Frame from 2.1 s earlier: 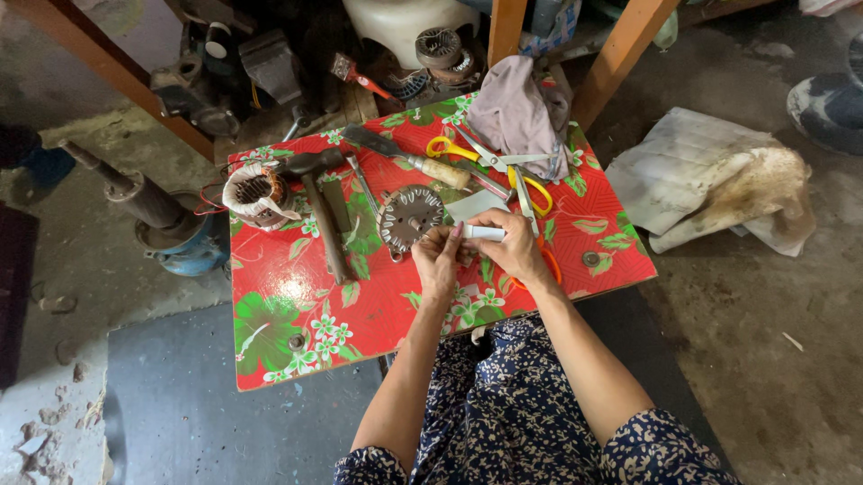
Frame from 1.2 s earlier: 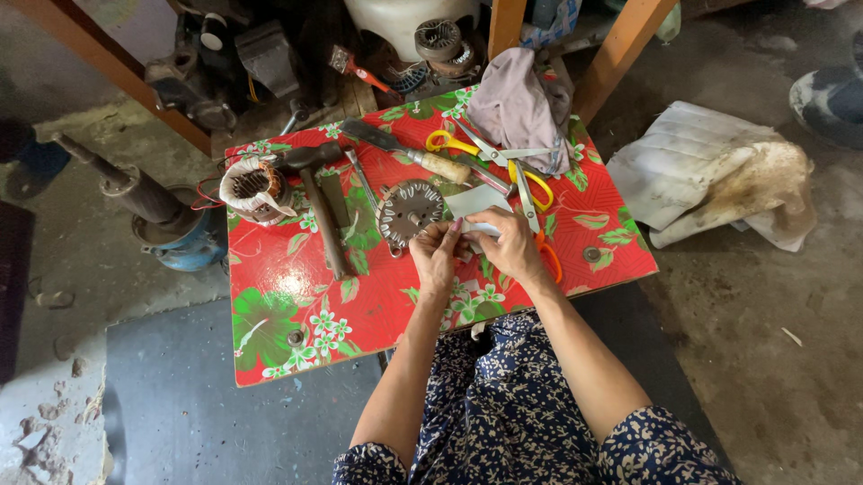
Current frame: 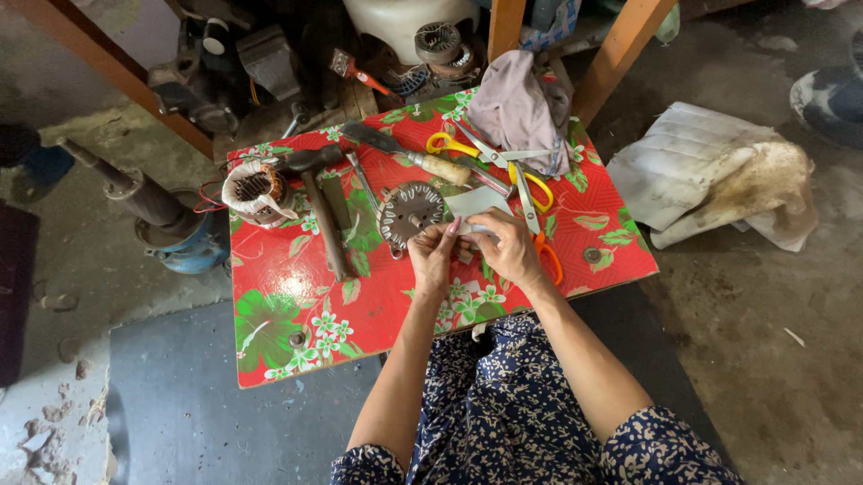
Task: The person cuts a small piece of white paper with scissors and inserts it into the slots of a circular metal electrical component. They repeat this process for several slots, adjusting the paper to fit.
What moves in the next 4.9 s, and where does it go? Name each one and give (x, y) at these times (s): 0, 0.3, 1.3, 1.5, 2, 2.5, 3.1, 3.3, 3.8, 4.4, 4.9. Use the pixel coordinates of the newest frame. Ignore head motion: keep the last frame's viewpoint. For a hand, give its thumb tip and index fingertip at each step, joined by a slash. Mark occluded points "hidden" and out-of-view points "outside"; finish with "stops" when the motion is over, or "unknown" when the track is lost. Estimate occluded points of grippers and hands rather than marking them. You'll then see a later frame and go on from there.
small white paper strip: (473, 228) (471, 228) (470, 231) (473, 232) (469, 229) (472, 231) (489, 224) (489, 219) (489, 221) (484, 220) (478, 216)
left hand: (454, 225)/(460, 229) (455, 225)/(461, 230) (465, 232)/(468, 233) (465, 232)/(468, 234) (465, 230)/(468, 237) (468, 233)/(469, 235) (470, 233)/(469, 237) (469, 233)/(470, 236) (469, 235)/(470, 237) (466, 231)/(464, 238) (463, 229)/(461, 237)
right hand: (470, 233)/(470, 221) (473, 233)/(470, 221) (481, 235)/(472, 224) (484, 233)/(473, 223) (485, 230)/(473, 219) (485, 232)/(472, 219) (486, 227)/(483, 220) (484, 225)/(483, 217) (485, 227)/(480, 218) (522, 255)/(536, 240) (528, 273)/(546, 247)

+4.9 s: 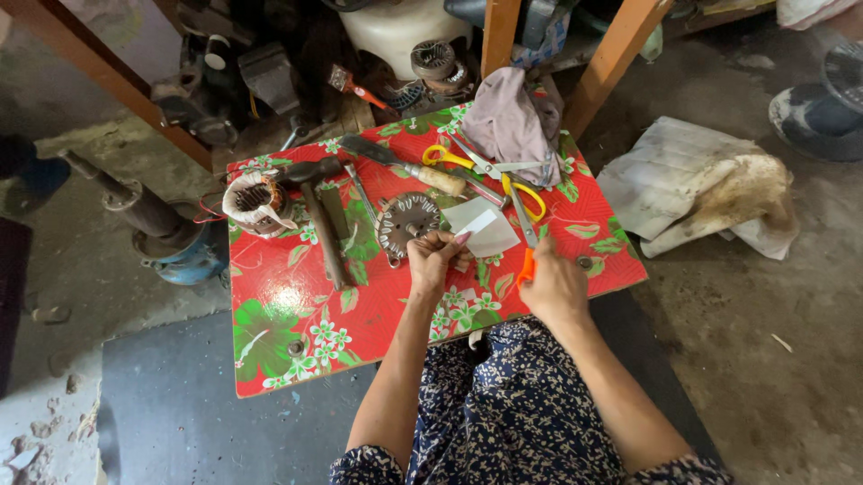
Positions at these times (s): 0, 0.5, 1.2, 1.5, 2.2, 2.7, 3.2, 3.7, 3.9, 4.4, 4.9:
orange-handled scissors: (530, 244) (526, 296) (532, 296) (516, 295) (497, 279) (499, 276) (502, 277) (508, 283) (508, 286) (505, 289) (546, 258)
left hand: (462, 236)/(461, 244) (463, 236)/(460, 244) (456, 236)/(456, 240) (459, 240)/(460, 243) (459, 245)/(459, 245) (459, 247)/(460, 245) (461, 246)/(461, 245) (462, 246)/(463, 247) (463, 247)/(464, 249) (465, 246)/(466, 247) (485, 241)/(481, 247)
right hand: (526, 279)/(543, 253) (539, 336)/(536, 298) (543, 331)/(536, 311) (528, 326)/(518, 308) (518, 304)/(505, 297) (517, 302)/(504, 293) (518, 307)/(506, 292) (544, 299)/(516, 295) (528, 315)/(515, 299) (525, 317)/(512, 299) (554, 285)/(555, 262)

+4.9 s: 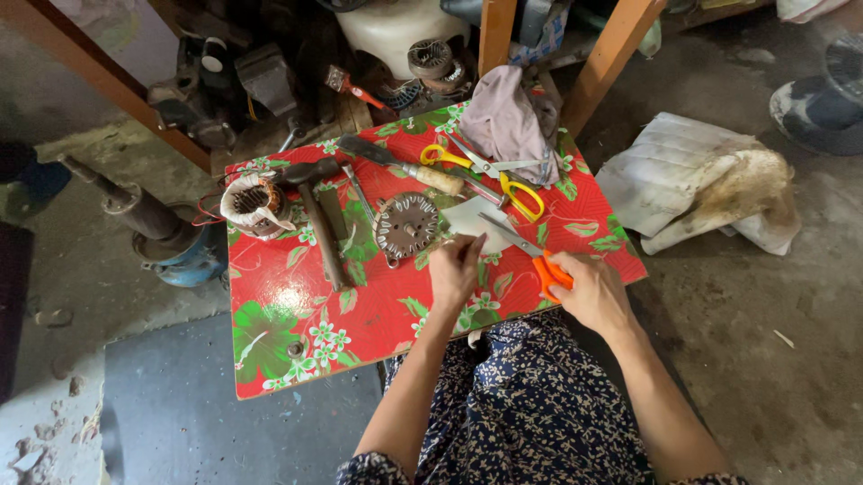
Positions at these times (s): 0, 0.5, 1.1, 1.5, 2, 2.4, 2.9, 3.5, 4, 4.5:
small white paper strip: hidden hidden hidden (475, 217) (469, 234) (467, 233) (464, 238) (469, 237) (461, 239) (431, 220)
translucent white paper sheet: (479, 224) (474, 214) (456, 210) (444, 207) stops
left hand: (478, 239)/(475, 245) (463, 257)/(459, 240) (441, 280)/(444, 262) (473, 245)/(465, 220) (464, 238)/(463, 229) (462, 234)/(464, 241) (458, 233)/(459, 244) (461, 238)/(465, 235) (458, 237)/(461, 238) (410, 239)/(388, 224)
right hand: (549, 283)/(550, 259) (504, 231)/(497, 213) (481, 224)/(481, 213) (485, 223)/(484, 213) (475, 235)/(474, 228) (475, 235)/(475, 230) (467, 247)/(463, 229) (471, 242)/(467, 240) (464, 246)/(464, 242) (438, 222)/(434, 218)

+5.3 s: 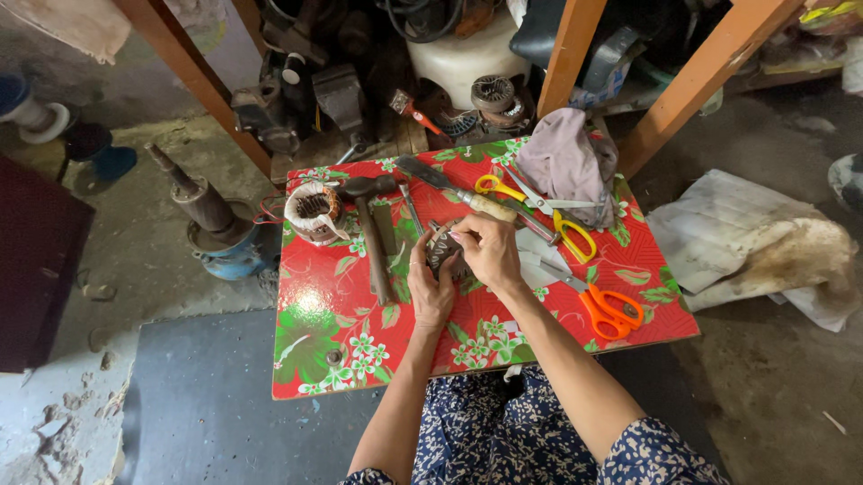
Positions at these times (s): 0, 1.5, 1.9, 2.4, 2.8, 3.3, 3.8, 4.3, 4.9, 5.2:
right hand: (458, 232)/(456, 229) (458, 242)/(453, 221) (455, 243)/(449, 224) (453, 241)/(448, 227) (451, 244)/(439, 222) (450, 241)/(443, 212) (451, 244)/(445, 212) (515, 219)/(522, 205) (509, 234)/(508, 220) (515, 231)/(512, 220)

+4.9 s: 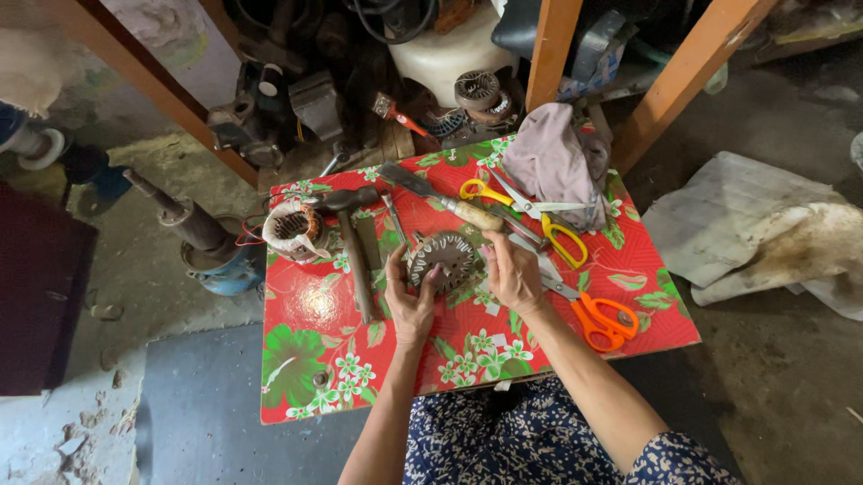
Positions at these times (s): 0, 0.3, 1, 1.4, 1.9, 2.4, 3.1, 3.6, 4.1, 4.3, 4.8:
left hand: (430, 273)/(404, 244) (430, 270)/(405, 243) (431, 269)/(406, 245) (432, 270)/(405, 247) (427, 264)/(414, 246) (440, 249)/(431, 240) (443, 247)/(435, 239) (447, 252)/(434, 235) (445, 251)/(433, 236) (444, 252)/(434, 235) (441, 257)/(425, 239)
right hand: (488, 245)/(486, 231) (494, 242)/(490, 231) (492, 242)/(491, 232) (491, 243)/(491, 238) (488, 245)/(491, 241) (485, 246)/(490, 244) (483, 247)/(487, 243) (460, 247)/(456, 231) (444, 243)/(444, 239) (445, 242)/(446, 241) (445, 254)/(451, 252)

